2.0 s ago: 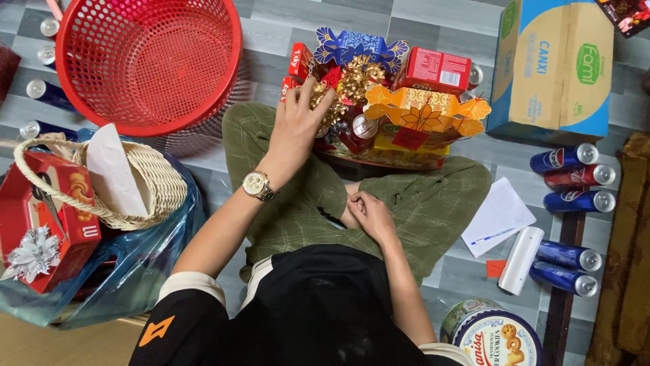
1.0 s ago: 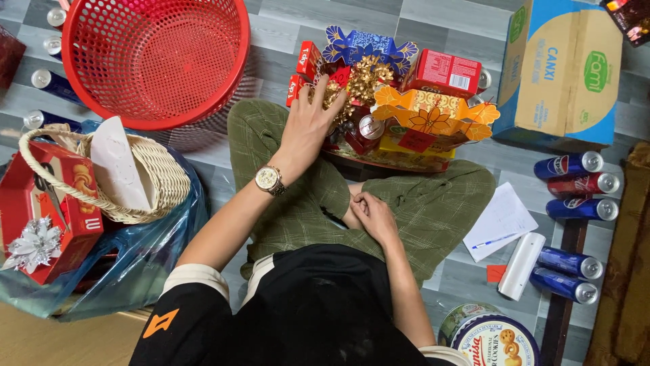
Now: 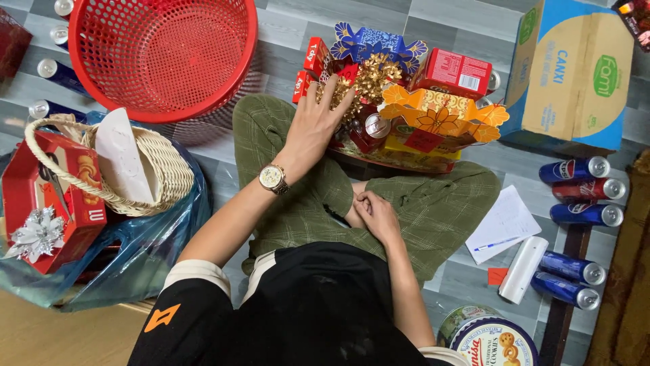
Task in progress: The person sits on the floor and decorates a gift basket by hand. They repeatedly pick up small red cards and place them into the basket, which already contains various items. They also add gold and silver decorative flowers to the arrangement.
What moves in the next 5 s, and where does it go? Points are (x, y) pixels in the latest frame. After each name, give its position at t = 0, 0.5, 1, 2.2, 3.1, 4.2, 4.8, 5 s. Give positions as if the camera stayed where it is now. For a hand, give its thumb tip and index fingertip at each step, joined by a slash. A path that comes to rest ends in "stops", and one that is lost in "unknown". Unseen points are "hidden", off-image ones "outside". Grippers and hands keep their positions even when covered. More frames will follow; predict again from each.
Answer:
left hand: (315, 117)/(351, 90) (321, 116)/(351, 90) (326, 118)/(353, 98) (330, 117)/(338, 94) (325, 122)/(333, 95) (331, 118)/(339, 100) stops

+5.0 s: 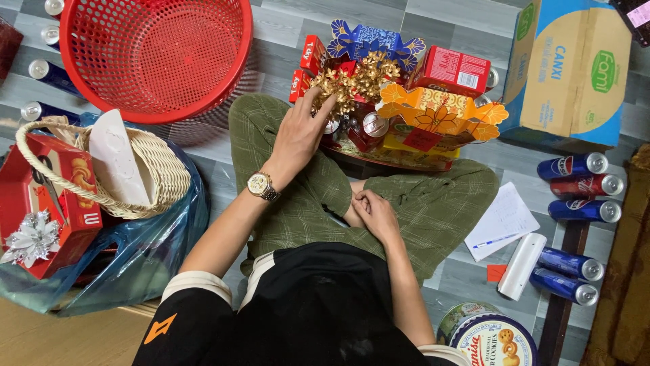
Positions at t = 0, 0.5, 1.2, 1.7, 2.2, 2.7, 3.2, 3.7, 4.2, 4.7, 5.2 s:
left hand: (325, 116)/(334, 95) (326, 119)/(336, 99) (327, 121)/(340, 99) (328, 121)/(339, 96) (302, 125)/(298, 99) (272, 138)/(270, 124) (263, 147)/(258, 134) (262, 140)/(257, 127) (261, 121)/(261, 113) (253, 129)/(253, 119) (228, 189)/(229, 165)
right hand: (356, 205)/(358, 199) (355, 204)/(357, 200) (355, 204)/(357, 200) (355, 204)/(357, 200) (355, 203)/(358, 199) (353, 201)/(358, 196) (357, 208)/(361, 207) (362, 197)/(366, 195) (365, 192)/(368, 189) (360, 183)/(361, 178) (363, 189)/(366, 184)

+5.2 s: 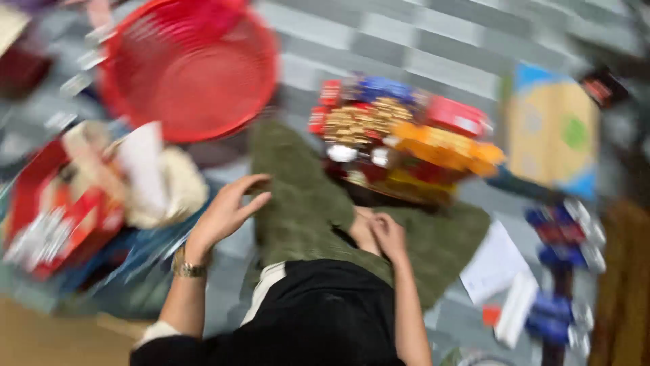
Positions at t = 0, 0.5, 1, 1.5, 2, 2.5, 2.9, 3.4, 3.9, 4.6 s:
silver poinsettia flower: (36, 236) (36, 236) (50, 240) (55, 239) (67, 229) (67, 222) (63, 230) (12, 214) outside outside
left hand: (264, 198)/(266, 179) (10, 221)/outside (20, 252)/(9, 254) (25, 227)/(3, 230) (31, 222)/(30, 234) (51, 224)/(42, 231) (45, 228)/(30, 235) (2, 228)/outside outside outside

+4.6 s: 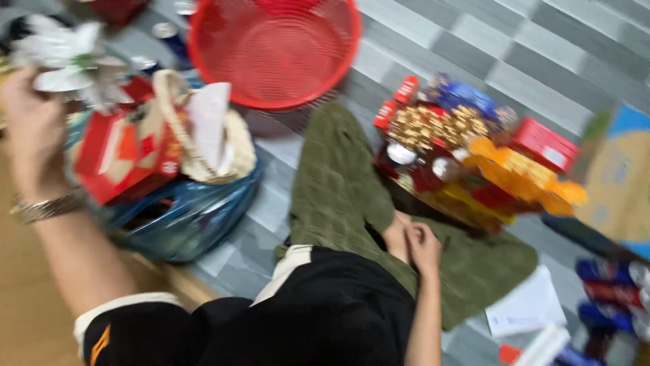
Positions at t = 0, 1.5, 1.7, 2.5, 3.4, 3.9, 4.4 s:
silver poinsettia flower: (73, 63) (453, 78) (454, 81) (402, 149) (427, 148) stops
left hand: (73, 100)/(81, 70) (456, 82)/(440, 83) (462, 87)/(445, 87) (407, 163)/(397, 159) (428, 165)/(422, 163) (427, 164)/(420, 163) (436, 164)/(427, 165)

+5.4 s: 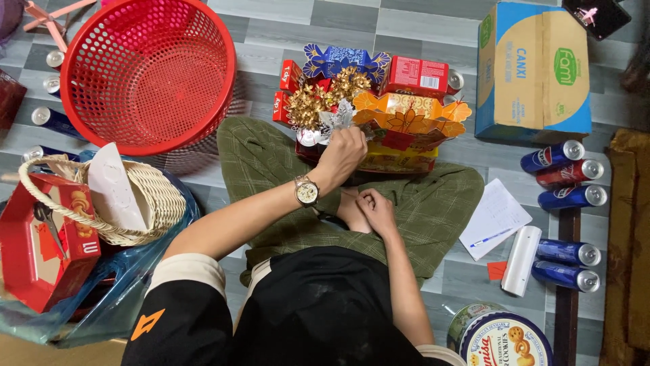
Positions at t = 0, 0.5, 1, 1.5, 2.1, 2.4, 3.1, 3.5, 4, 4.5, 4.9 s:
silver poinsettia flower: (340, 122) (342, 122) (345, 143) stops
left hand: (351, 135)/(349, 139) (350, 143)/(349, 144) (356, 217)/(357, 211) (334, 224)/(340, 208) (334, 223)/(340, 209) (332, 224)/(340, 210) (332, 222)/(340, 209) (334, 220)/(341, 205) (329, 220)/(334, 203) (200, 226)/(200, 216) outside
right hand: (358, 199)/(360, 198) (359, 199)/(360, 196) (369, 207)/(366, 197) stops

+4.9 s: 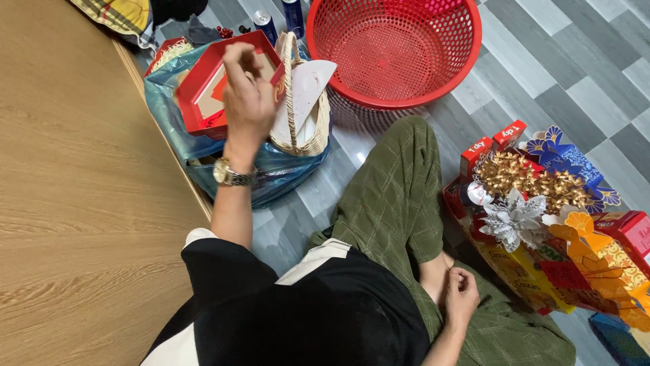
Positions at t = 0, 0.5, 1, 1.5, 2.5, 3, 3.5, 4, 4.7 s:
small red card with black lettering: (240, 94) (240, 94) (240, 94) (240, 94) (242, 96) (241, 95) (244, 87) (232, 70) (254, 67)
black-handled scissors: (241, 71) (241, 71) (241, 71) (241, 71) (241, 75) (236, 76) (241, 72) (259, 80) (259, 80)
left hand: (258, 80)/(256, 52) (218, 111)/(218, 106) (229, 113)/(224, 112) (231, 106)/(222, 102) (222, 114)/(218, 114) (223, 105)/(219, 101) (220, 78)/(219, 73) (205, 64)/(205, 55) (222, 41)/(216, 34)

